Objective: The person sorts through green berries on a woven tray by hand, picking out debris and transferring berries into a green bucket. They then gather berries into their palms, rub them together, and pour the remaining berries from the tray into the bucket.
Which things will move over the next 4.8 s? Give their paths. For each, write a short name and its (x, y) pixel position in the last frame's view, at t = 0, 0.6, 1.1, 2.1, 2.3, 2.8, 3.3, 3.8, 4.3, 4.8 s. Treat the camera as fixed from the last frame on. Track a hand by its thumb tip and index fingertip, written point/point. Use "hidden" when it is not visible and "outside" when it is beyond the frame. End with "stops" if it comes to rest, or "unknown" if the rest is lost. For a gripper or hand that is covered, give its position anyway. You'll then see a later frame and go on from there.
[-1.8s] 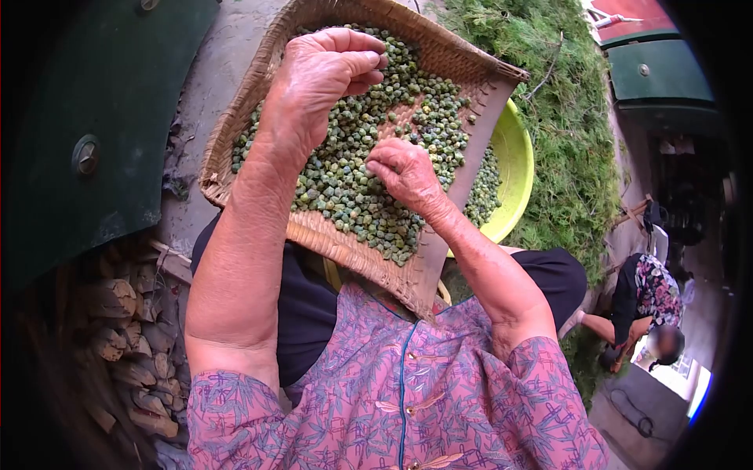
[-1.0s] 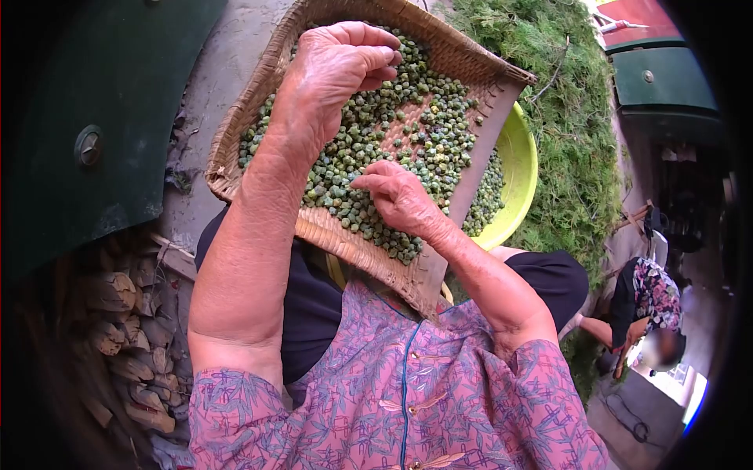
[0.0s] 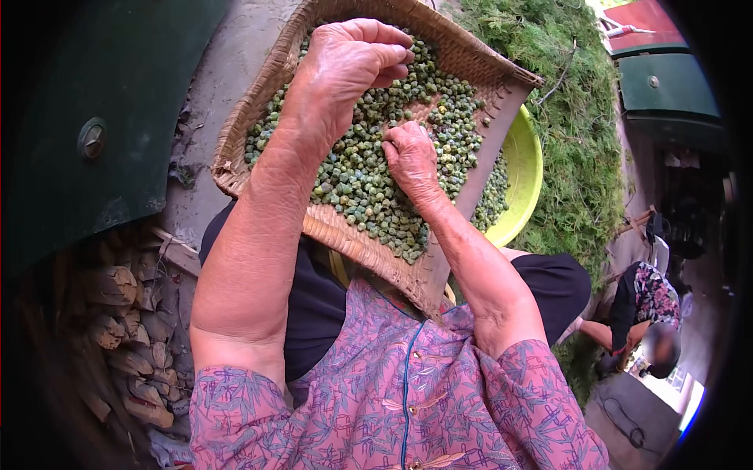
pile of green berries: (367, 143) (384, 131) (384, 131) (378, 146) (373, 140) (372, 141) (367, 141) (375, 161) stops
left hand: (404, 48)/(410, 43) (465, 158)/(443, 115) (460, 164)/(455, 133) (375, 58)/(380, 46) (378, 51)/(382, 40) (384, 46)/(388, 37) (374, 38)/(379, 30) (428, 110)/(421, 101) (389, 132)/(404, 125) (377, 134)/(400, 130)
right hand: (386, 146)/(388, 138) (457, 151)/(460, 147) (469, 169)/(464, 162) (413, 159)/(413, 154) (408, 133)/(406, 126) (398, 129)/(401, 123) (384, 107)/(387, 101) (423, 115)/(424, 112) (395, 214)/(396, 210) (364, 272)/(362, 264)

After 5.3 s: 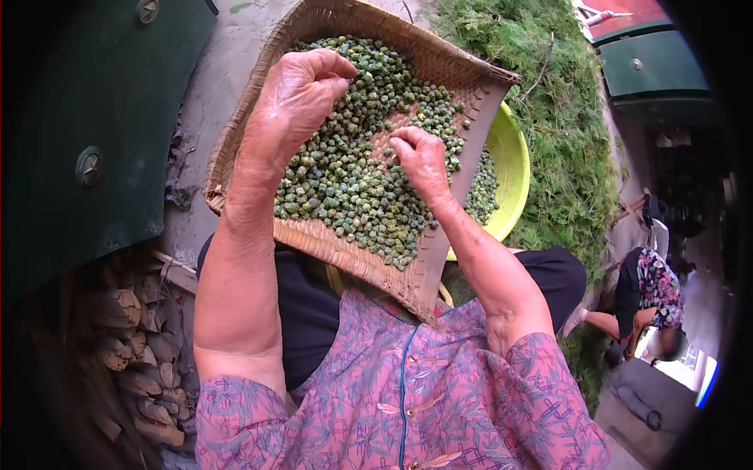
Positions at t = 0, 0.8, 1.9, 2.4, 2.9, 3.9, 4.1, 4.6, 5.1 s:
pile of green berries: (356, 150) (349, 148) (348, 150) (347, 151) (346, 152) (341, 154) stops
right hand: (393, 142)/(392, 139) (389, 146)/(388, 147) (380, 118)/(383, 117) (384, 127)/(381, 119) (392, 129)/(386, 122) (369, 140)/(369, 133) (364, 141)/(366, 136) (375, 138)/(377, 130) (382, 144)/(377, 130)

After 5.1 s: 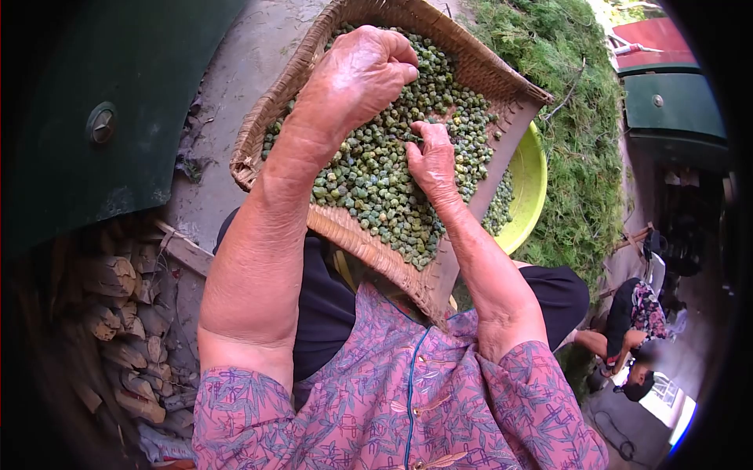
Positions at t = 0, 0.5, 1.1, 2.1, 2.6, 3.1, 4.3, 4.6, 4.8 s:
pile of green berries: (380, 146) (381, 161) (381, 161) (381, 161) (381, 161) (388, 145) (395, 139) (388, 143) (388, 142)
left hand: (410, 67)/(405, 61) (406, 84)/(403, 74) (421, 129)/(430, 114) (433, 122)/(433, 103) (427, 117)/(427, 97) (422, 92)/(420, 77) stops
right hand: (418, 142)/(415, 127) (432, 131)/(428, 134) (461, 131)/(452, 131) (424, 179)/(417, 170) (384, 260)/(368, 251) (410, 144)/(411, 127) (462, 106)/(461, 101) (444, 95)/(444, 92) (446, 106)/(446, 103)

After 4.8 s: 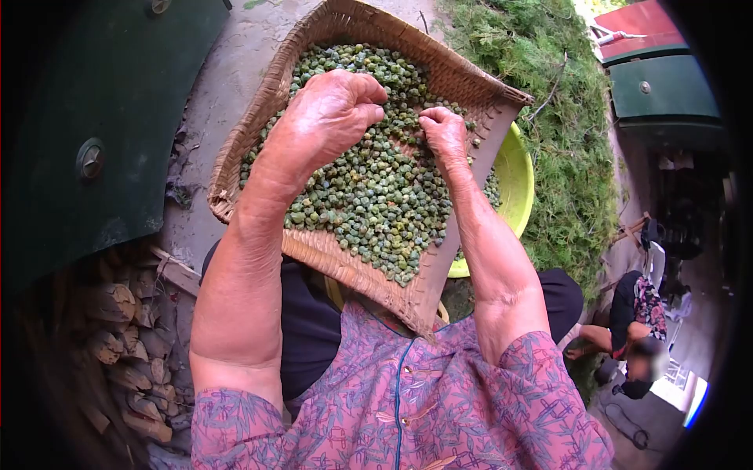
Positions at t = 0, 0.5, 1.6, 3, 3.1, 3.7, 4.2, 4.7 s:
pile of green berries: (365, 161) (334, 109) (389, 142) (379, 144) (380, 144) (387, 152) (396, 158) (492, 204)
left hand: (380, 112)/(376, 99) (413, 147)/(398, 138) (420, 188)/(417, 174) (382, 170)/(378, 158) (383, 176)/(378, 158) (398, 180)/(392, 173) (401, 178)/(396, 171) (508, 194)/(507, 187)
right hand: (420, 119)/(420, 115) (428, 145)/(428, 132) (570, 147)/(571, 140) (502, 167)/(493, 159) (530, 161)/(524, 151) (573, 162)/(568, 148) (568, 172)/(562, 159) (517, 205)/(520, 189)

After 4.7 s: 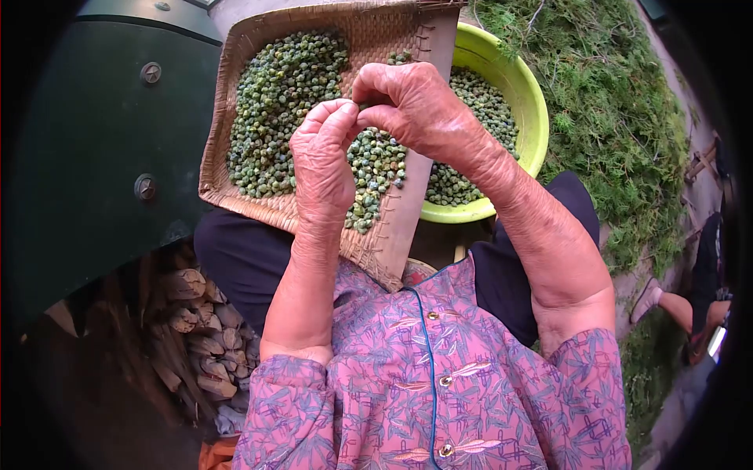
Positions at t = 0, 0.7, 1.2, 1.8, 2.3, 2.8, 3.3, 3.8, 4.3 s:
pile of green berries: (288, 112) (288, 112) (288, 112) (319, 111) (323, 102) (316, 110) (319, 112) (318, 110) (314, 115)
left hand: (346, 108)/(350, 101) (333, 209)/(334, 211) (331, 228)/(326, 220) (374, 102)/(385, 84) (394, 152)/(410, 138) (372, 122)/(372, 104) (354, 167)/(355, 149) (355, 151)/(359, 130) (354, 95)/(361, 69)
right hand: (360, 115)/(360, 96) (358, 118)/(332, 106) (407, 52)/(394, 41) (446, 25)/(432, 13) (445, 24)/(431, 14) (436, 25)/(423, 18) (439, 27)/(425, 16) (431, 30)/(418, 21) (426, 35)/(414, 26)

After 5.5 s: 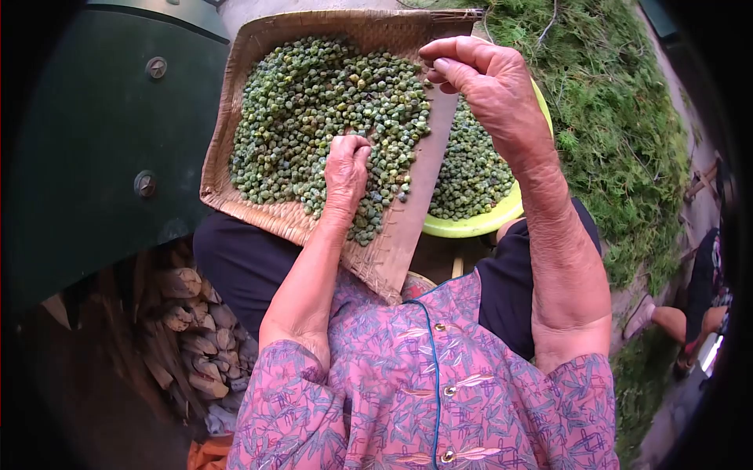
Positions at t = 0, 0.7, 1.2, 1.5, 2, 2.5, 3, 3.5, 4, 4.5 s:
pile of green berries: (326, 125) (296, 135) (296, 135) (296, 135) (308, 133) (315, 128) (307, 141) (308, 140) (316, 135) (305, 143)
left hand: (367, 148)/(365, 144) (350, 148)/(356, 145) (324, 252)/(326, 249) (301, 256)/(308, 249) (329, 187)/(311, 157) (346, 144)/(337, 112) (327, 215)/(312, 182) (341, 202)/(319, 167) (344, 133)/(327, 114) (369, 238)/(361, 200)
right hand: (436, 63)/(424, 55) (387, 142)/(378, 123) (385, 121)/(379, 103) (395, 108)/(389, 90) (409, 101)/(404, 84) (410, 99)/(406, 81) (408, 101)/(403, 83) (406, 100)/(402, 82) (408, 98)/(404, 81) (406, 103)/(400, 87)

